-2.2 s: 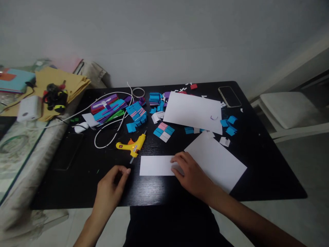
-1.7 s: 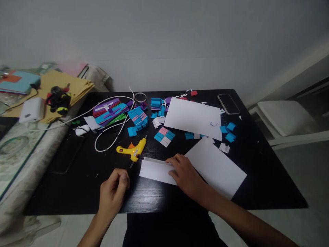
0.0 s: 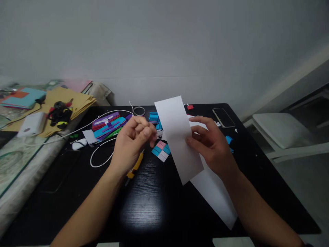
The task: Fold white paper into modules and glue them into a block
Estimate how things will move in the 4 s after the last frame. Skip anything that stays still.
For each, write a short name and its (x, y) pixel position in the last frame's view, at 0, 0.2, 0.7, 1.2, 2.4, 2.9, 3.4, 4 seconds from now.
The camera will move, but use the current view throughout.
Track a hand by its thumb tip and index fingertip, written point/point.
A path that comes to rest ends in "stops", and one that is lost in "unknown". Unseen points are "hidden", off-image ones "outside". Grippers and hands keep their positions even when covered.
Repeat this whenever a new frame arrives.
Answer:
white paper strip: (179, 139) (172, 148) (173, 158) (180, 160) (167, 136) (168, 154) (167, 161) (168, 165)
left hand: (151, 127)/(147, 124) (151, 133)/(149, 116) (167, 153)/(161, 145) (163, 153)/(162, 148) (156, 149)/(151, 126) (173, 161)/(172, 146) (171, 151)/(170, 149) (169, 151)/(172, 150)
right hand: (187, 138)/(189, 121) (182, 149)/(179, 129) (169, 152)/(168, 139) (173, 150)/(172, 141) (186, 147)/(191, 144) (180, 156)/(180, 148) (182, 141)/(185, 138) (183, 140)/(186, 137)

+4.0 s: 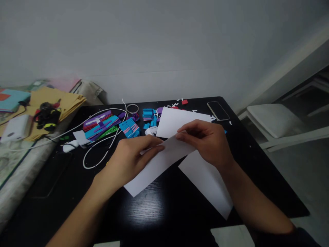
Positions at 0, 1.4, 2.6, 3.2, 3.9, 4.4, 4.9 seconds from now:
white paper strip: (159, 162) (165, 202) (159, 197) (157, 180) (156, 180) (159, 180) (161, 180)
left hand: (161, 148)/(163, 146) (153, 216)/(159, 199) (150, 190)/(155, 187) (147, 196)/(153, 190) (162, 194)/(170, 187) (170, 192)/(175, 185) (171, 192)/(181, 186)
right hand: (173, 135)/(178, 132) (176, 216)/(171, 192) (173, 182)/(169, 180) (182, 190)/(174, 188) (179, 188)/(173, 189) (184, 180)/(177, 182) (185, 183)/(180, 184)

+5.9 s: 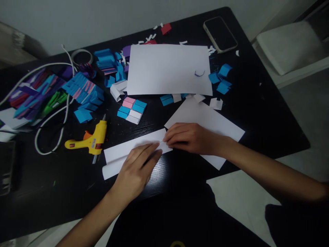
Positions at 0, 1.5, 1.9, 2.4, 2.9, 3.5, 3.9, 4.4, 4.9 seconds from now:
left hand: (155, 160)/(164, 152) (153, 159)/(162, 152) (138, 165)/(147, 157) (129, 168)/(138, 159) (125, 172)/(133, 163) (125, 173)/(131, 165) stops
right hand: (170, 147)/(165, 148) (175, 148)/(166, 146) (171, 148)/(164, 147) (161, 157)/(149, 155) (146, 163)/(139, 161) (142, 163)/(142, 163) (138, 167)/(135, 167) (136, 166)/(135, 167) (136, 167)/(138, 167)

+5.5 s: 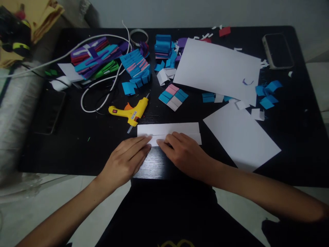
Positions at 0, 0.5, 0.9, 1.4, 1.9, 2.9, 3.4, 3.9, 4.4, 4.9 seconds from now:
left hand: (146, 153)/(154, 147) (141, 156)/(148, 147) (138, 159)/(143, 146) (140, 160)/(143, 148) (137, 160)/(139, 149) (145, 159)/(143, 144) (150, 159)/(146, 141) (155, 157)/(150, 136) (157, 158)/(149, 136) (184, 160)/(175, 136)
right hand: (168, 145)/(160, 141) (162, 149)/(154, 143) (162, 150)/(153, 143) (158, 149)/(151, 144) (148, 148)/(142, 145) (148, 150)/(143, 146) (166, 147)/(160, 140) (163, 151)/(164, 135) (194, 144)/(197, 130) (194, 144)/(198, 131)

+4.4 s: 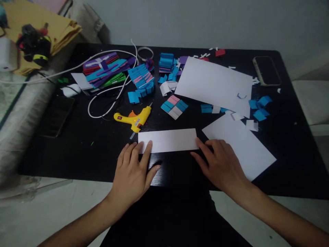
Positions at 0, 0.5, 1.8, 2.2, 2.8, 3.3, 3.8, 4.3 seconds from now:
white paper strip: (168, 141) (167, 141) (182, 170) (193, 178) (194, 155) (191, 158) (189, 158) (187, 154)
left hand: (158, 164)/(151, 142) (184, 167)/(176, 143) (155, 185)/(163, 183) (173, 127)/(168, 134) (178, 122)/(177, 123) (176, 122)/(174, 124) (177, 123)/(173, 126) (180, 129)/(175, 124)
right hand: (193, 152)/(197, 139) (194, 151)/(197, 139) (167, 189)/(160, 189) (179, 136)/(176, 140) (183, 126)/(180, 129) (180, 126)/(178, 132) (175, 136)/(177, 140) (177, 140)/(178, 141)

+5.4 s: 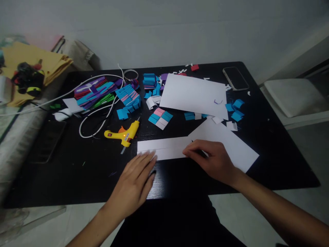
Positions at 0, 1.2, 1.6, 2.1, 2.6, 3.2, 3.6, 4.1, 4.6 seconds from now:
white paper strip: (164, 149) (164, 149) (163, 149) (163, 150) (159, 157) (156, 180) (170, 161) (171, 169) (165, 169)
left hand: (150, 176)/(158, 159) (161, 178)/(161, 160) (161, 177)/(161, 161) (158, 177)/(155, 159) (171, 183)/(172, 161) (148, 166)/(146, 170) (170, 138)/(165, 142) (172, 140)/(164, 137) (174, 144)/(170, 146)
right hand: (185, 151)/(184, 155) (167, 164)/(170, 167) (181, 159)/(172, 155) (188, 157)/(182, 151) (182, 166)/(179, 162) (202, 125)/(179, 134) (175, 129)/(177, 131) (176, 146)/(169, 123) (170, 141)/(178, 133)

